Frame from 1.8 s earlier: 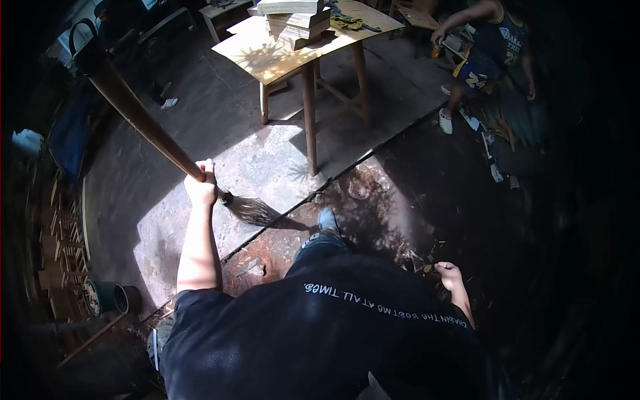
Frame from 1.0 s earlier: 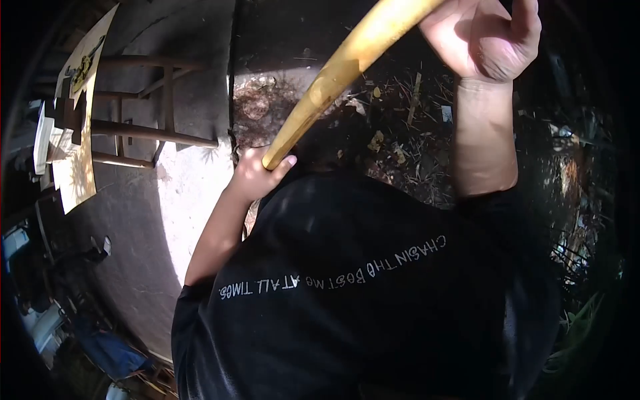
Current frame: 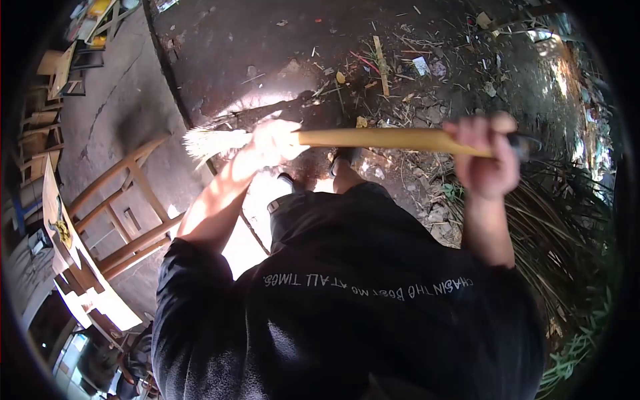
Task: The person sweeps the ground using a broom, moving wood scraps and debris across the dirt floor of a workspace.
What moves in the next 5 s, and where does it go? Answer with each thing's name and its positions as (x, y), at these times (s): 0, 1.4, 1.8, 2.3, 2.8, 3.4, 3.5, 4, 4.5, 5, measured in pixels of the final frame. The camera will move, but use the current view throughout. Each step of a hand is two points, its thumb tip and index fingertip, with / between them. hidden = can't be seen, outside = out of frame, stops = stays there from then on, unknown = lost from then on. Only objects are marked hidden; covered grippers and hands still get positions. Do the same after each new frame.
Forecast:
straw broom with wooden handle: (320, 137) (462, 86) (493, 60) outside outside outside outside (466, 52) (472, 148) (443, 46)
white printed wrapper: (421, 66) (421, 66) (421, 66) (421, 66) (421, 66) (421, 66) (421, 66) (489, 26) (427, 64) (427, 64)
left hand: (305, 142)/(304, 133) (421, 100)/(417, 96) (465, 81)/(460, 73) (376, 2)/(368, 1) outside (432, 10)/(431, 9) (428, 6)/(423, 4) (449, 75)/(444, 68) (414, 161)/(416, 167) (413, 49)/(412, 56)
right hand: (503, 142)/(495, 147) (570, 132)/(563, 131) (595, 164)/(591, 140) outside unknown

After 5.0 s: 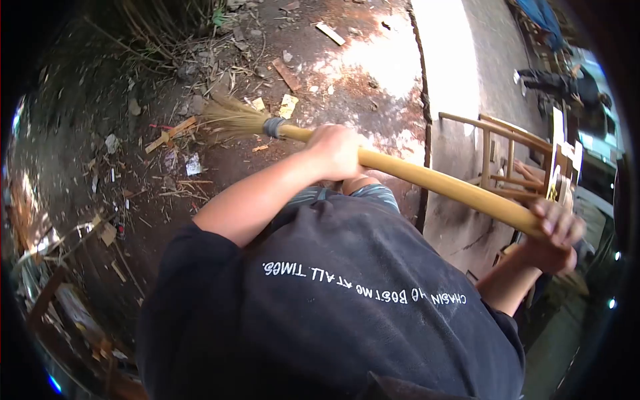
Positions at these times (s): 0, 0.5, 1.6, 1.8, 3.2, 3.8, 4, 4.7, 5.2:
straw broom with wooden handle: (375, 161) (434, 194) (356, 205) (367, 228) (404, 210) (464, 87) (529, 97) (525, 92) (477, 99)
yellow wrapper: (288, 105) (254, 117) (207, 166) stops
left hand: (364, 164)/(361, 156) (420, 193)/(413, 183) (337, 198)/(334, 192) (351, 224)/(344, 214) (379, 206)/(377, 198) (435, 91)/(433, 88) (515, 100)/(512, 97) (518, 96)/(511, 90) (469, 107)/(459, 102)
right hand: (566, 267)/(560, 255) (542, 309)/(543, 303) (440, 262)/(441, 255) (488, 304)/(489, 303) (507, 364)/(512, 351) (538, 132)/(533, 126) (604, 154)/(601, 153) (594, 154)/(591, 149) (538, 136)/(533, 137)

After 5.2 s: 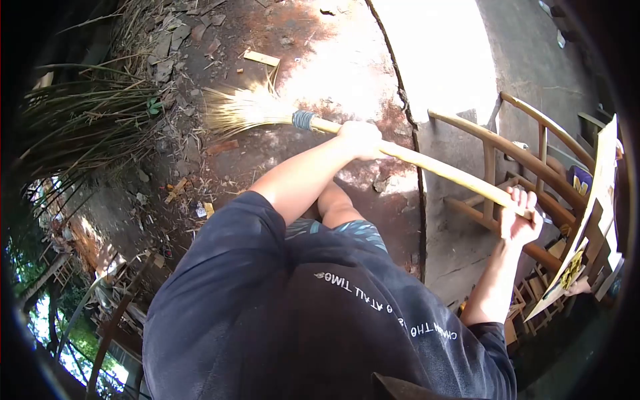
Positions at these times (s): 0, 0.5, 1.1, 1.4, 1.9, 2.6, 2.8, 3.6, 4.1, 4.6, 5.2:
straw broom with wooden handle: (393, 150) (368, 132) (139, 142) (110, 117) (103, 95) (191, 70) (251, 60) (217, 251) (220, 315) (207, 306) (250, 328)
short pale wood slat: (261, 58) (249, 54) (233, 49) (233, 49) (167, 151) (214, 162) (219, 163) stops
left hand: (386, 163)/(371, 154) (358, 131)/(354, 126) (206, 155)/(192, 159) (165, 129)/(162, 136) (161, 72)/(160, 73) (242, 81)/(243, 74) (302, 63)/(299, 58) (258, 173)/(254, 160) (240, 281)/(241, 274) (219, 295)/(217, 290) (256, 311)/(256, 306)
right hand: (540, 213)/(533, 208) (526, 214)/(521, 197) unknown

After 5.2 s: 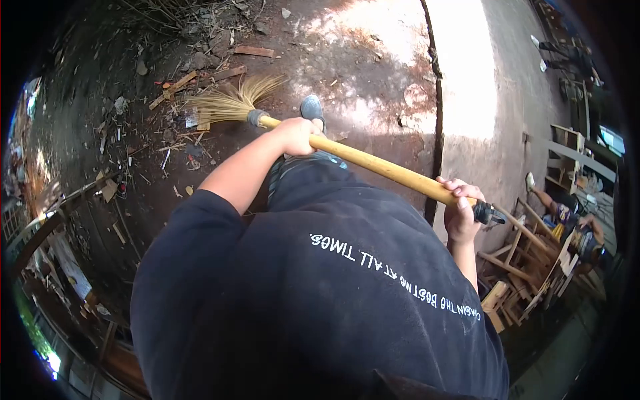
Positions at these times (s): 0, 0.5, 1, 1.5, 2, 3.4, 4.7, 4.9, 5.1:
straw broom with wooden handle: (328, 146) (317, 241) (155, 206) (152, 194) (126, 217) (221, 77) (87, 197) (72, 207) (88, 208)
long tan wood strip: (173, 90) (173, 90) (173, 90) (103, 145) (133, 131) stops
white printed wrapper: (191, 119) (191, 119) (109, 174) (117, 167) (163, 116) stops
left hand: (317, 149)/(318, 144) (320, 214)/(323, 209) (170, 199)/(170, 191) (166, 189)/(165, 182) (168, 192)/(169, 186) (255, 91)/(254, 88) (116, 150)/(116, 161) (90, 176)/(92, 183) (118, 182)/(119, 186)
right hand: (464, 198)/(463, 192) outside/(371, 385) (231, 302)/(227, 294) (187, 244)/(189, 238) (138, 396)/(129, 371) (247, 226)/(267, 144) (58, 261)/(49, 245) unknown

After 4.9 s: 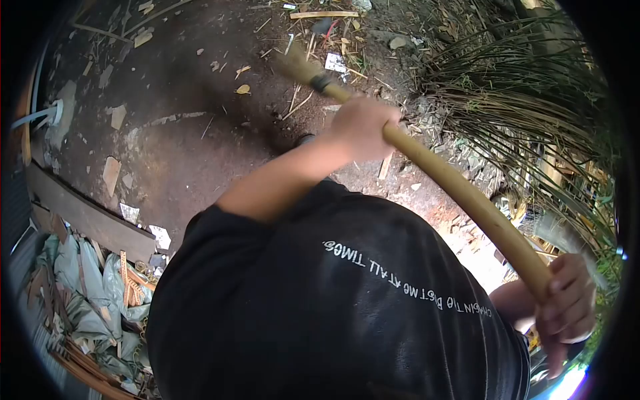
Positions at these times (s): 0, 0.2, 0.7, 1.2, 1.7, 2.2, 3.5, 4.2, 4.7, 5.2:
straw broom with wooden handle: (402, 141) (371, 152) (461, 96) (443, 79) (348, 111) outside outside outside hidden outside
left hand: (396, 135)/(383, 131) (360, 164)/(351, 155) (444, 94)/(432, 90) (418, 67)/(411, 69) (324, 124)/(312, 123) (328, 10)/(310, 14) outside outside outside outside
right hand: (549, 355)/(553, 320) (594, 183)/(572, 189) (604, 256)/(606, 234) (532, 211)/(543, 177) (551, 88)/(530, 69) unknown

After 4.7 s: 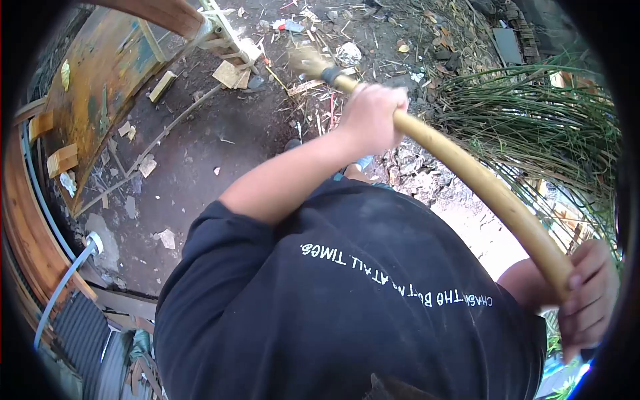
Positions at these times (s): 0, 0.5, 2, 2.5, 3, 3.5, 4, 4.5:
straw broom with wooden handle: (412, 127) (406, 100) (450, 122) (479, 178) (290, 239) (242, 352) (278, 249) (281, 278)
left hand: (399, 121)/(396, 116) (382, 88)/(376, 85) (409, 106)/(405, 103) (459, 179)/(453, 168) (289, 202)/(300, 204) (255, 318)/(263, 312) (273, 219)/(279, 215) (264, 255)/(270, 249)
right hand: (559, 347)/(568, 328) (483, 208)/(498, 204) (532, 216)/(540, 214) outside (258, 331)/(264, 328) (177, 389)/(178, 391) (236, 358)/(245, 354) (252, 386)/(252, 381)

